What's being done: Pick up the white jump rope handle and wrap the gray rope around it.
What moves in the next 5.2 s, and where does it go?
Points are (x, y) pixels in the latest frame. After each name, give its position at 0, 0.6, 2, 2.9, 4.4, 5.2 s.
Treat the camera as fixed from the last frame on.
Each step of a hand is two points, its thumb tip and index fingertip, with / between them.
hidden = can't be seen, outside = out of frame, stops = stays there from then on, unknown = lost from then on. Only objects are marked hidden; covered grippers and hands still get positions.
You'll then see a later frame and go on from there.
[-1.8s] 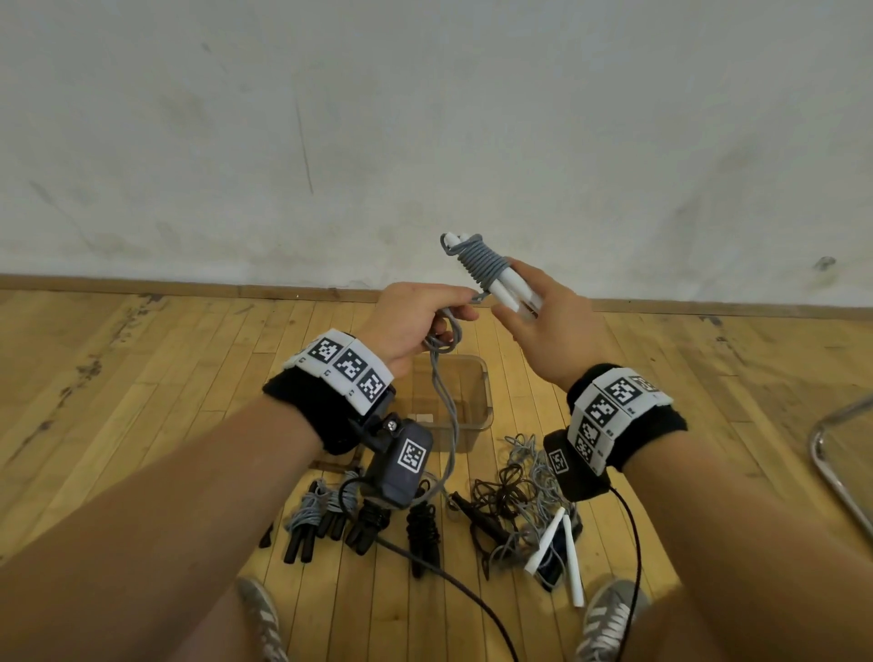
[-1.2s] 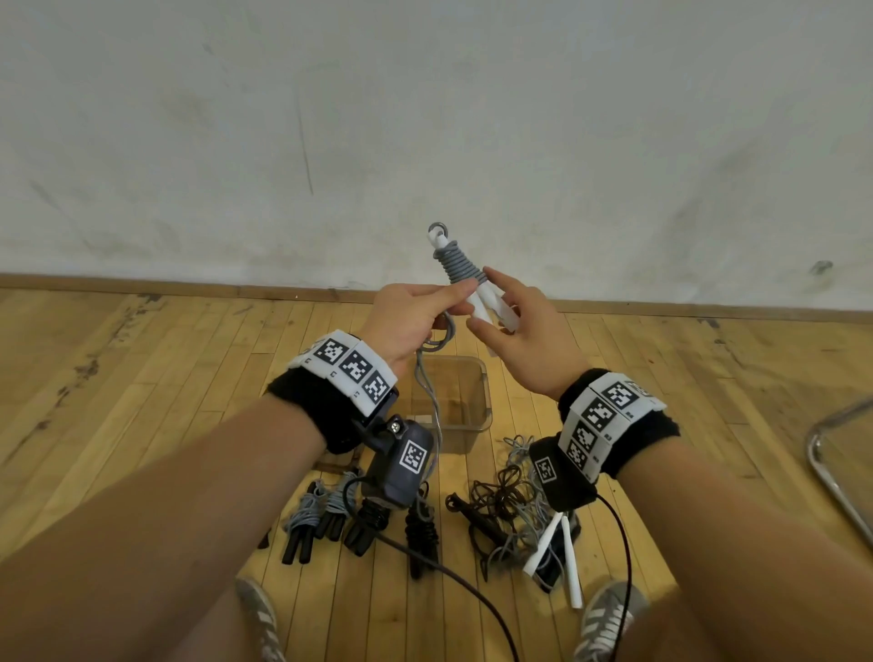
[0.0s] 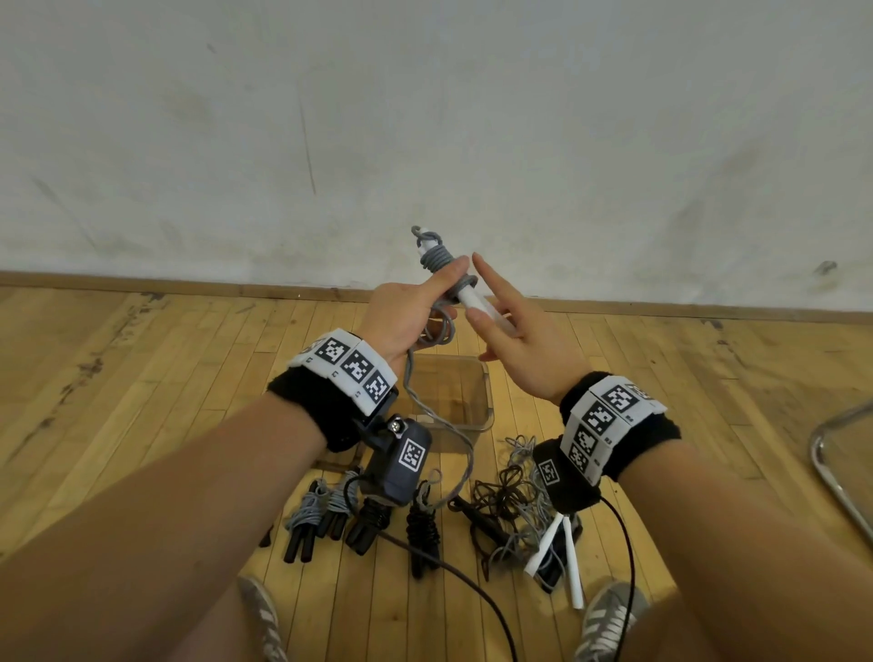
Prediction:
gray jump rope with white handles: (457, 280) (463, 278) (469, 275) (484, 276) (470, 285) (478, 270)
left hand: (464, 258)/(460, 305) (459, 262)/(476, 291) (474, 274)/(474, 303) (479, 303)/(481, 306) (471, 280)/(471, 306) (474, 282)/(482, 310)
right hand: (468, 307)/(475, 251) (464, 324)/(474, 273) (498, 295)/(487, 267) (491, 306)/(494, 271) (476, 316)/(474, 295) (491, 293)/(494, 257)

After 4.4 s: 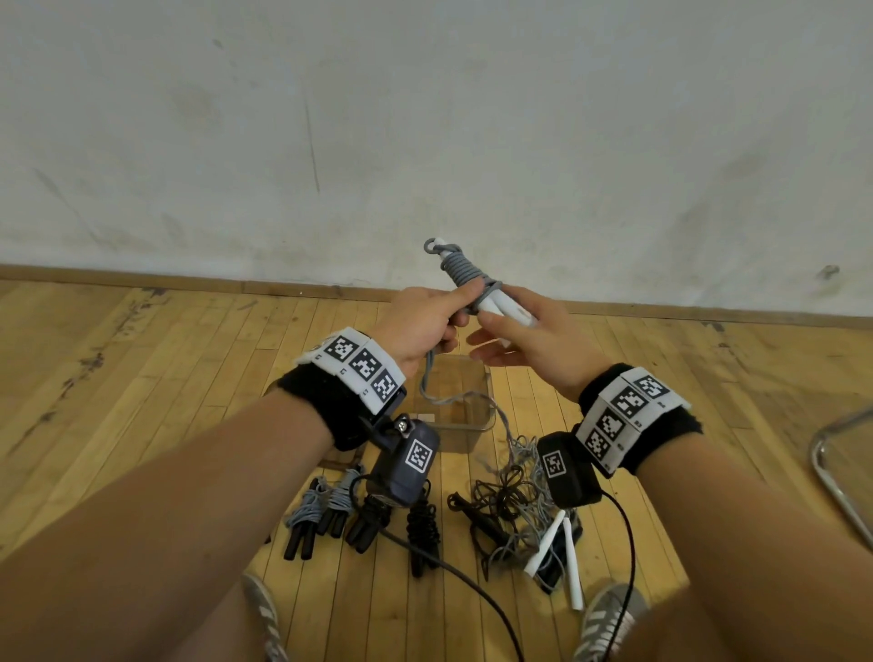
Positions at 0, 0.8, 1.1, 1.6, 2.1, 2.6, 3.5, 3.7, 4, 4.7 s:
gray jump rope with white handles: (476, 284) (484, 269) (464, 274) (484, 276) (496, 278) (471, 285) (489, 279) (499, 276) (494, 276) (473, 271)
left hand: (477, 279)/(476, 306) (480, 282)/(488, 309) (481, 269)/(479, 307) (485, 273)/(484, 301) (475, 287)/(483, 299) (471, 266)/(473, 300) (475, 287)/(492, 300) (478, 293)/(495, 291) (483, 298)/(498, 292) (476, 256)/(486, 295)
right hand: (481, 315)/(479, 294) (497, 293)/(500, 257) (490, 292)/(488, 254) (493, 300)/(499, 281) (500, 316)/(518, 273) (497, 300)/(491, 280) (489, 309)/(503, 271) (496, 301)/(490, 287) (495, 300)/(496, 282) (490, 297)/(491, 266)

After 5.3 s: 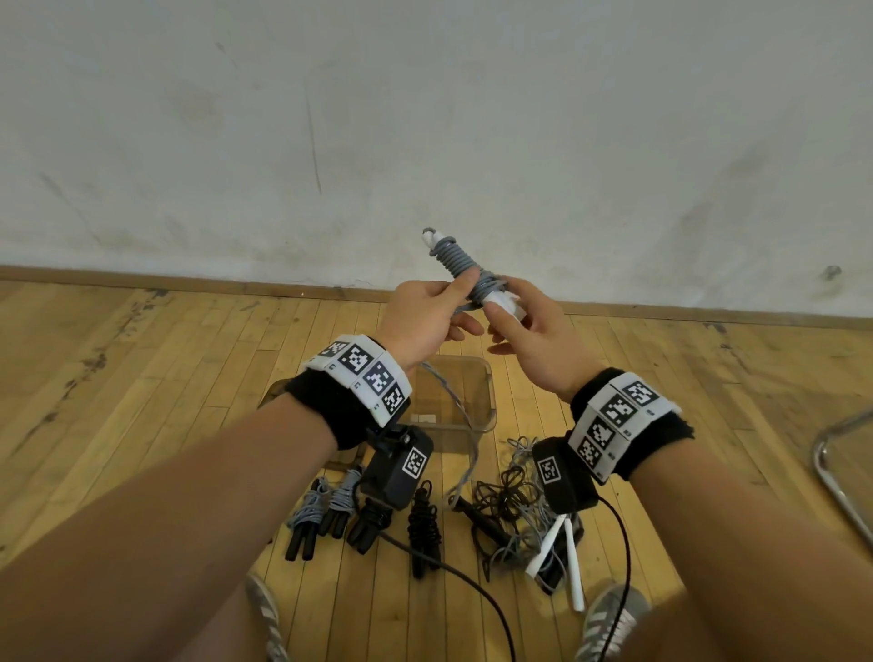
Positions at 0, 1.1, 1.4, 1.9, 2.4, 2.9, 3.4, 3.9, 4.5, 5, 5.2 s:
gray jump rope with white handles: (472, 276) (478, 275) (480, 281) (469, 284) (479, 284) (492, 280) (470, 286) (472, 280) (483, 281) (491, 281) (490, 289)
left hand: (473, 266)/(483, 295) (473, 270)/(478, 292) (467, 273)/(474, 292) (471, 268)/(469, 297) (477, 276)/(482, 289) (484, 291)/(480, 302) (465, 270)/(464, 299) (471, 275)/(466, 299) (482, 278)/(474, 302) (478, 273)/(473, 304) (480, 268)/(476, 306)
right hand: (487, 300)/(487, 279) (480, 314)/(491, 271) (507, 287)/(486, 274) (487, 309)/(481, 277) (481, 321)/(487, 287) (494, 318)/(497, 283) (501, 291)/(488, 282) (495, 297)/(506, 261) (462, 317)/(486, 280) (475, 319)/(496, 264) (473, 323)/(501, 284)

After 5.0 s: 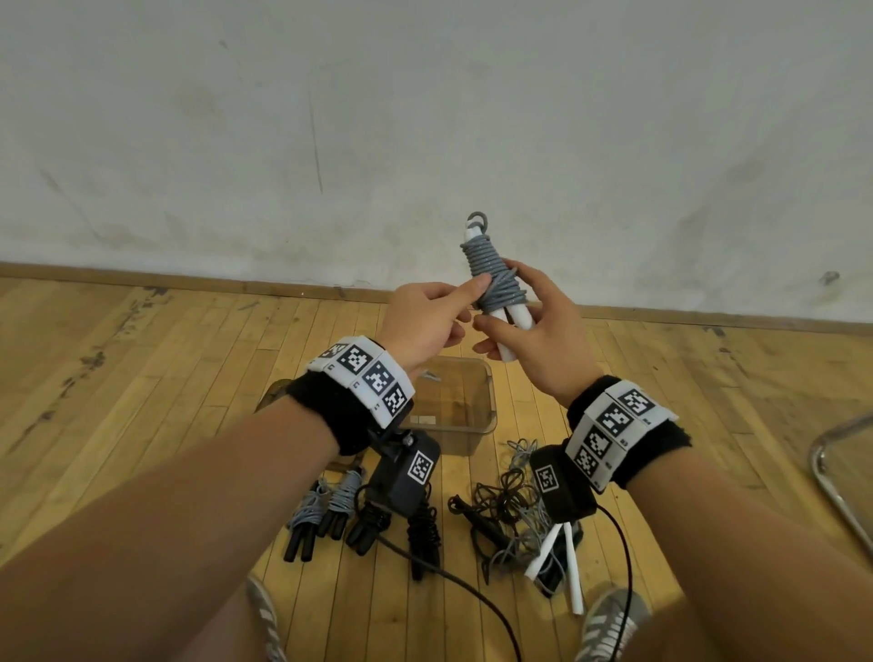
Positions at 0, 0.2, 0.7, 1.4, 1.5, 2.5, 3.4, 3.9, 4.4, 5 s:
gray jump rope with white handles: (495, 283) (494, 291) (482, 296) (487, 294) (484, 298) (477, 287) (467, 285) (485, 279) (485, 283) (507, 286)
left hand: (483, 275)/(477, 306) (485, 270)/(479, 308) (482, 283)/(475, 312) (484, 291)/(475, 311) (478, 294)/(472, 314) (480, 279)/(476, 305) (477, 269)/(469, 293) (474, 275)/(467, 296) (482, 291)/(480, 297) (485, 284)/(479, 279)
right hand: (479, 321)/(500, 266) (476, 325)/(505, 286) (476, 330)/(496, 281) (477, 318)/(504, 293) (474, 323)/(499, 293) (479, 308)/(469, 312) (488, 300)/(480, 254) (490, 302)/(500, 267) (479, 315)/(506, 276) (515, 297)/(504, 285)

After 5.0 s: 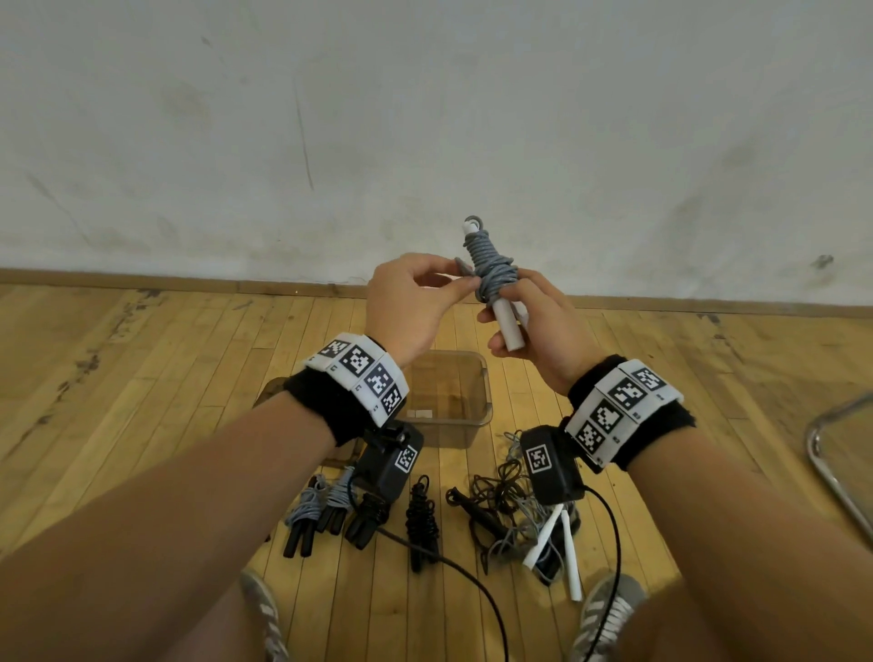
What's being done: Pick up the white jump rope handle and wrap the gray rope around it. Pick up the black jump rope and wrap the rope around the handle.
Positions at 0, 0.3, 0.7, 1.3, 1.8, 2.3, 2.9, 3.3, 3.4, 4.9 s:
gray jump rope with white handles: (494, 277) (501, 276) (496, 285) (485, 294) (488, 288) (482, 302) (483, 302) (481, 311) (481, 309) (426, 448)
left hand: (472, 275)/(466, 270) (476, 276)/(470, 261) (484, 289)/(480, 272) (459, 273)/(467, 258) (470, 273)/(472, 270) (469, 304)/(470, 304) (480, 306)/(470, 298) (465, 295)/(455, 297) (466, 291)/(456, 292) (431, 440)/(420, 421)
right hand: (502, 288)/(491, 276) (495, 288)/(502, 265) (500, 271)/(504, 271) (498, 285)/(499, 280) (493, 285)/(499, 276) (482, 302)/(493, 285) (490, 289)/(489, 282) (481, 301)/(485, 293) (486, 300)/(489, 290) (429, 453)/(438, 434)

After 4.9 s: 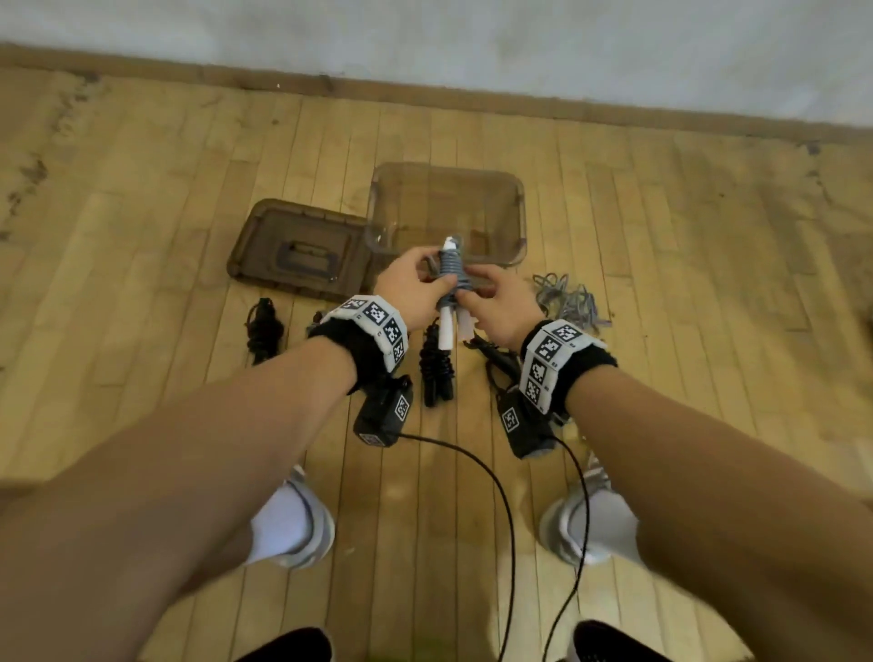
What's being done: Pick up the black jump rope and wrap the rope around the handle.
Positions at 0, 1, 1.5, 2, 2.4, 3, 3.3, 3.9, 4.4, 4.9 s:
gray jump rope with white handles: (452, 284) hidden hidden (403, 410) stops
black jump rope: (501, 362) (501, 362) (499, 351) (491, 327) (516, 249) outside outside outside (634, 5) (579, 46)
left hand: (454, 277)/(441, 253) (429, 343)/(412, 340) (479, 349)/(485, 352) (482, 333)/(482, 334) (488, 228)/(481, 231) outside outside/(538, 5) outside (562, 57)/(553, 108) outside
right hand: (451, 292)/(462, 271) (450, 358)/(448, 354) (500, 368)/(504, 359) (491, 353)/(493, 347) (510, 266)/(511, 275) (564, 8)/(541, 59) (574, 40)/(533, 52) (559, 22)/(543, 57) (596, 69)/(595, 90) (537, 103)/(553, 134)

